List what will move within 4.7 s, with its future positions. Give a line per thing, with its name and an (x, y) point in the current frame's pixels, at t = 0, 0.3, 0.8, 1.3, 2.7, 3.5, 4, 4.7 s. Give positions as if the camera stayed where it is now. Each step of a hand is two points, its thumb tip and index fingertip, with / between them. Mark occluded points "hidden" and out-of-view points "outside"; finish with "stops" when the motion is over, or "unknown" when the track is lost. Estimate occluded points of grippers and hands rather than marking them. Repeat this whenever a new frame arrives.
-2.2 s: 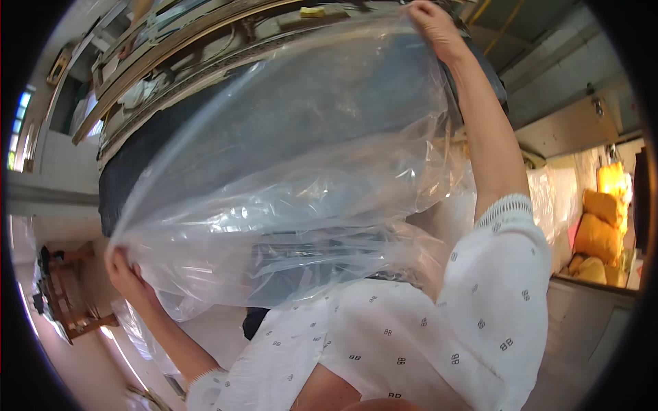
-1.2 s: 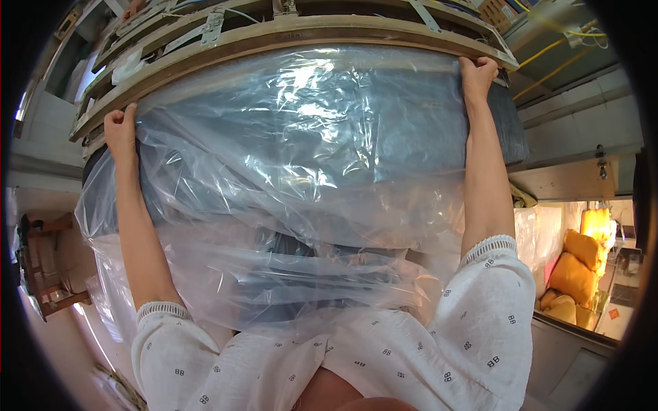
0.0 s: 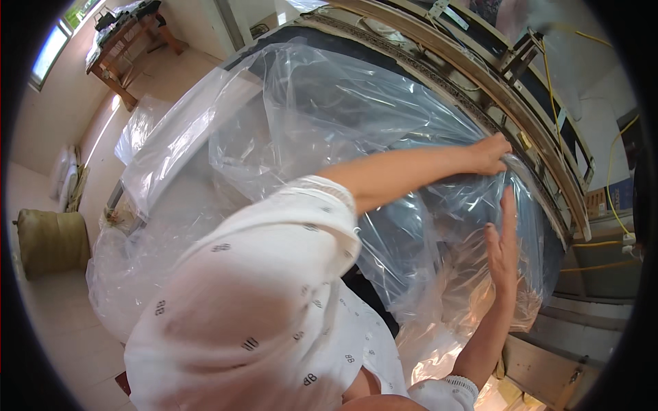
large clear plastic bag: (386, 175) (390, 182) (346, 165) (324, 156) (441, 232) (437, 204) (439, 204) (470, 214)
left hand: (501, 162)/(504, 147) (297, 80)/(284, 53) (244, 54)/(246, 53) (241, 114)/(261, 108) (480, 148)/(472, 145) (489, 116)/(480, 114) (488, 119)/(475, 117) (538, 148)/(547, 129)
right hand: (506, 225)/(517, 198) (516, 246)/(527, 229) (465, 121)/(468, 124) (358, 82)/(353, 86) (536, 188)/(533, 185) (523, 158)/(527, 165) (534, 163)/(536, 175) (548, 197)/(542, 196)

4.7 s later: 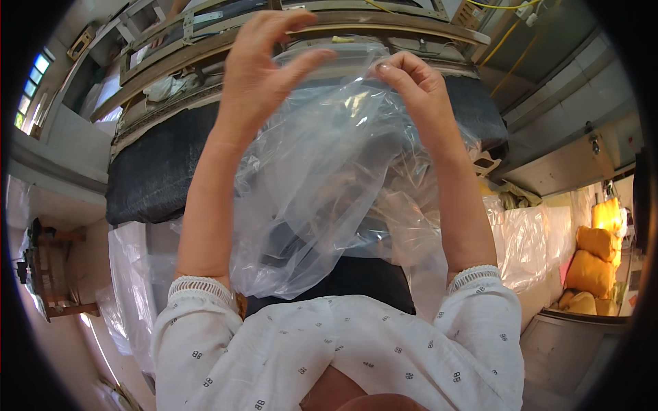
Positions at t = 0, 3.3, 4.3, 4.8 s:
large clear plastic bag: (329, 170) (303, 205) (261, 204) (284, 190)
left hand: (320, 51)/(309, 27) (112, 168)/(111, 170) (116, 148)/(116, 149) (111, 149)/(111, 150)
right hand: (383, 72)/(378, 77) (485, 89)/(486, 81) (389, 210)/(382, 198) (522, 167)/(517, 152)

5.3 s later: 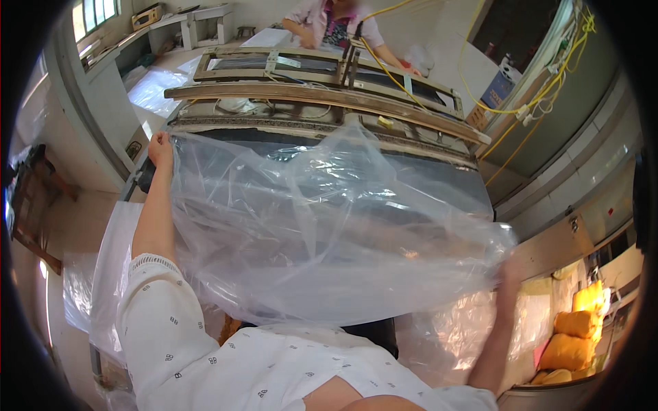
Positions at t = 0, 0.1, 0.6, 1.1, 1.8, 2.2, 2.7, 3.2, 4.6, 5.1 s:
large clear plastic bag: (329, 226) (354, 237) (345, 235) (349, 236) (341, 242) (316, 229) (308, 214) (301, 213) (307, 220) (312, 219)
left hand: (166, 133)/(165, 134) (180, 130)/(179, 131) (148, 143)/(144, 143) (141, 150)/(136, 150) (94, 196)/(97, 191) (158, 122)/(158, 123) (188, 118)/(187, 118) (183, 115)/(183, 117) stops
right hand: (510, 265)/(508, 257) (583, 258)/(581, 254) (484, 242)/(491, 228) (464, 186)/(466, 185) (451, 170)/(451, 169) (481, 160)/(483, 158) (476, 159)/(477, 159) (477, 160)/(478, 158) (480, 163)/(480, 162) (472, 156)/(473, 156)

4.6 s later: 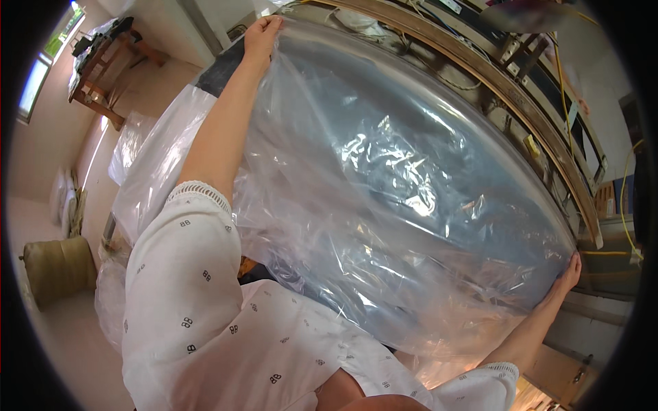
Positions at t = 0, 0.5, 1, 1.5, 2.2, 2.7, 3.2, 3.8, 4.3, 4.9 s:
large clear plastic bag: (386, 200) (391, 202) (382, 193) (382, 194) (385, 186) (379, 195) (370, 189) (346, 205) (353, 215) (371, 228)
left hand: (277, 19)/(280, 18) (286, 18)/(284, 17) (272, 17)/(271, 19) (248, 17)/(252, 17) (278, 20)/(283, 29) (291, 25)/(304, 31) (224, 58)/(232, 65) (204, 74)/(208, 67) (190, 57)/(197, 55) (232, 30)/(236, 30)
right hand: (576, 254)/(576, 251) (576, 240)/(576, 240) (578, 245)/(576, 251) (586, 246)/(578, 249) (603, 270)/(598, 261) (603, 310)/(601, 302) (585, 303)/(581, 300) (576, 295)/(568, 296) (567, 295)/(562, 292) (563, 305)/(561, 299)

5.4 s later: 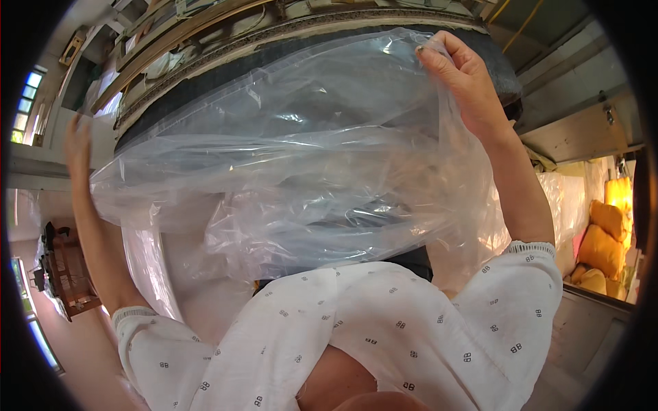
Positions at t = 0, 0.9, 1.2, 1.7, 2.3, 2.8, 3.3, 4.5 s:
large clear plastic bag: (303, 159) (326, 202) (362, 220) (413, 152) (330, 170) (305, 180) (297, 187) (392, 174)
left hand: (87, 121)/(79, 111) (97, 192)/(96, 186) (96, 168)/(94, 164) (111, 165)/(110, 164) (118, 150)/(117, 148) (120, 137)/(116, 141) (135, 116)/(132, 117) (133, 123)/(131, 124)
right hand: (425, 54)/(427, 62) (475, 163)/(472, 155) (523, 252)/(524, 252) (576, 76)/(573, 66) (502, 33)/(510, 33) (308, 240)/(288, 216) (407, 207)/(459, 124) unknown

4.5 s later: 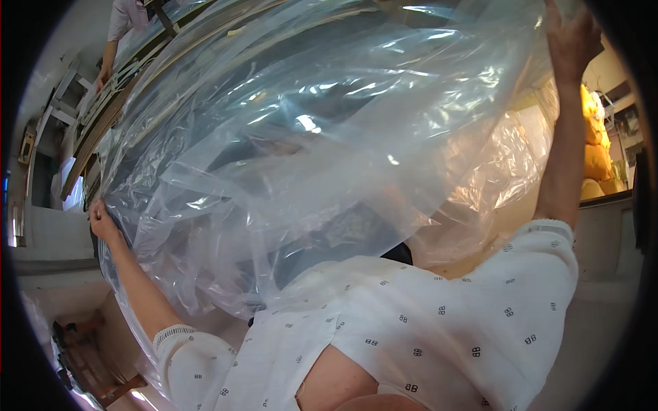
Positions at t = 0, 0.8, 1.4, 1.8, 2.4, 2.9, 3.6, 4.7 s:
large clear plastic bag: (308, 164) (295, 171) (283, 170) (281, 180) (257, 164) (258, 149) (260, 143) (309, 180)
left hand: (99, 202)/(98, 204) (93, 244)/(92, 247) (79, 260)/(80, 260) (90, 318)/(90, 313) (87, 223)/(88, 222) (83, 210)/(84, 212) (75, 231)/(79, 230) (254, 92)/(249, 93)

